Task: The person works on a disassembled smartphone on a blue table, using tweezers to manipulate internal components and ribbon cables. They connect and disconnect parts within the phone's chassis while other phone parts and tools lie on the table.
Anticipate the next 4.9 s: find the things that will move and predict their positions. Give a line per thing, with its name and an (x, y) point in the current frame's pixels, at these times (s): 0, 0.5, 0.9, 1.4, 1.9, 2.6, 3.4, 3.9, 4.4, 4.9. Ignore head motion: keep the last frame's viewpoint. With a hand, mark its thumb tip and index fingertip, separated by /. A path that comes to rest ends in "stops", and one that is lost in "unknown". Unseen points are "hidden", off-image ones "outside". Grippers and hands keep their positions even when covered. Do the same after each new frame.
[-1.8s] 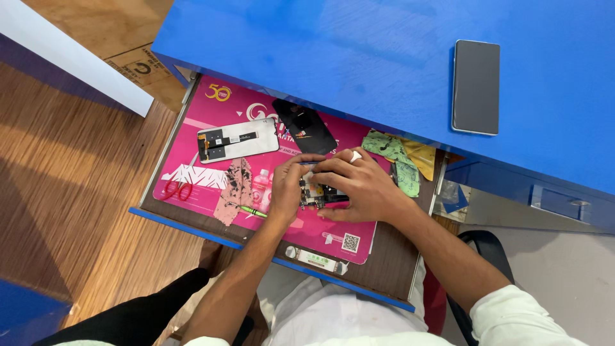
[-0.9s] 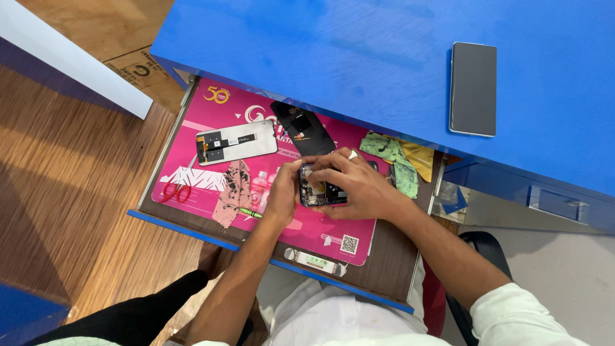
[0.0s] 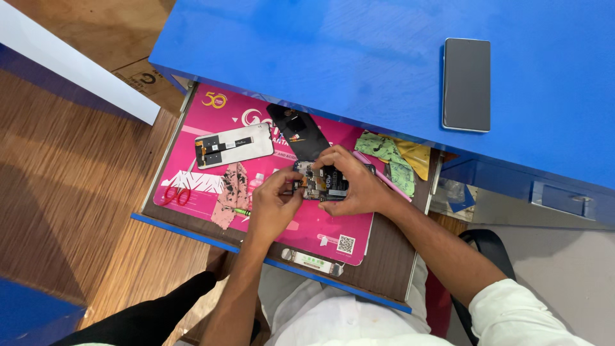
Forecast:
left hand: (301, 190)/(299, 175) (284, 172)/(291, 175) (279, 166)/(284, 170) (293, 182)/(294, 162) (295, 182)/(296, 164) (303, 182)/(296, 165) stops
right hand: (324, 207)/(317, 167) (323, 203)/(318, 164) (320, 207)/(308, 176) (318, 203)/(310, 181) (315, 209)/(309, 186) (329, 172)/(324, 159) (321, 208)/(315, 179) (322, 207)/(319, 175) (322, 207)/(318, 176) (320, 206)/(313, 184)

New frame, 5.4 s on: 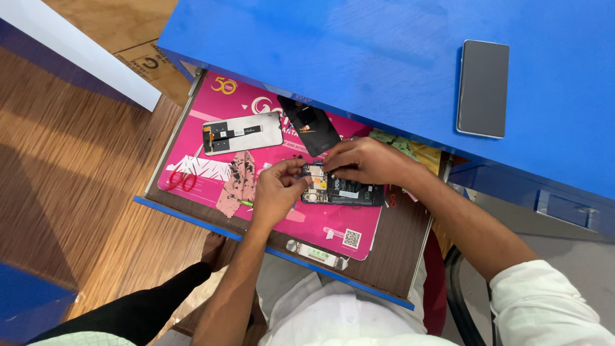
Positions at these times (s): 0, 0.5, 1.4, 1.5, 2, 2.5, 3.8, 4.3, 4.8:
opened smartphone chassis with exposed board and battery: (342, 185) (343, 187) (341, 189) (341, 189) (336, 191) (334, 189) (335, 190) (332, 191) (329, 183)
left hand: (309, 181)/(304, 164) (310, 182)/(305, 164) (324, 203)/(306, 157) (322, 201)/(305, 159) (318, 196)/(303, 156) (318, 197)/(303, 156) (311, 197)/(304, 154) (308, 192)/(304, 151) (305, 181)/(302, 152)
right hand: (337, 178)/(325, 170) (331, 182)/(320, 172) (331, 181)/(323, 172) (334, 180)/(323, 171) (335, 172)/(340, 160) (344, 215)/(350, 207) (343, 166)/(341, 147) (319, 177)/(316, 171) (318, 163)/(317, 156)

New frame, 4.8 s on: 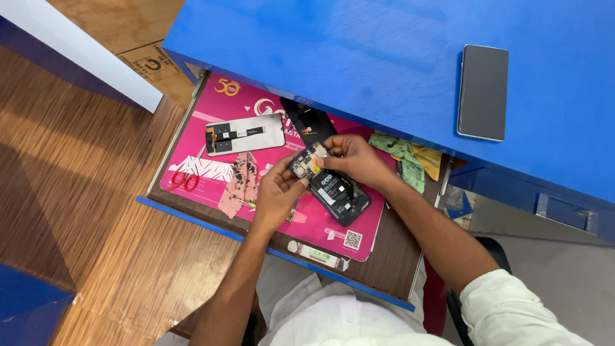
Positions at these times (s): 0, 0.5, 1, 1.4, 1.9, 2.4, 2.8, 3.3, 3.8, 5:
opened smartphone chassis with exposed board and battery: (329, 184) (326, 186) (323, 190) (322, 195) stops
left hand: (305, 181)/(302, 153) (304, 179)/(301, 156) (303, 172)/(302, 160) (308, 175)/(306, 167) (307, 175)/(305, 168) (308, 176)/(306, 165) (308, 176)/(306, 167) (303, 176)/(305, 165) (305, 177)/(304, 164) (316, 191)/(308, 168)
right hand: (318, 163)/(317, 157) (307, 171)/(309, 159) (311, 174)/(309, 165) (316, 169)/(315, 170) (332, 167)/(317, 163) (320, 174)/(312, 170) (321, 173)/(312, 170) (322, 172)/(315, 169) (327, 185)/(313, 161) (320, 175)/(313, 170)

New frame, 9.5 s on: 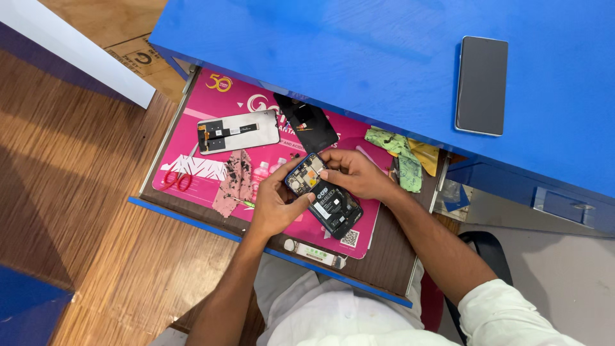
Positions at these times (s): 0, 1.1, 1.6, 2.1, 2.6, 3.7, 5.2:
opened smartphone chassis with exposed board and battery: (323, 195) (321, 197) (320, 197) (320, 196) (322, 184) (345, 161) (345, 161)
left hand: (312, 195)/(306, 160) (311, 188)/(303, 160) (311, 189)/(304, 161) (311, 195)/(303, 160) (312, 170)/(301, 141) (343, 142)/(339, 122) (348, 147)/(340, 121)
right hand: (322, 174)/(313, 169) (320, 175)/(311, 171) (316, 178)/(309, 171) (315, 177)/(309, 170) (324, 163)/(319, 156) (356, 141)/(354, 134) (358, 147)/(356, 133)

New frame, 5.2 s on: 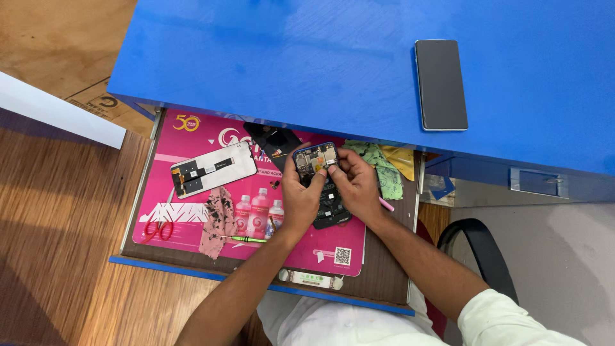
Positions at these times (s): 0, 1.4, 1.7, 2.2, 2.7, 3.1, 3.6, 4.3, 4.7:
left hand: (323, 170)/(311, 145) (322, 171)/(310, 147) (322, 171)/(310, 146) (323, 173)/(311, 147) (322, 172)/(312, 148) (324, 173)/(312, 147) (323, 172)/(314, 152) (323, 169)/(316, 161) (323, 175)/(310, 154)

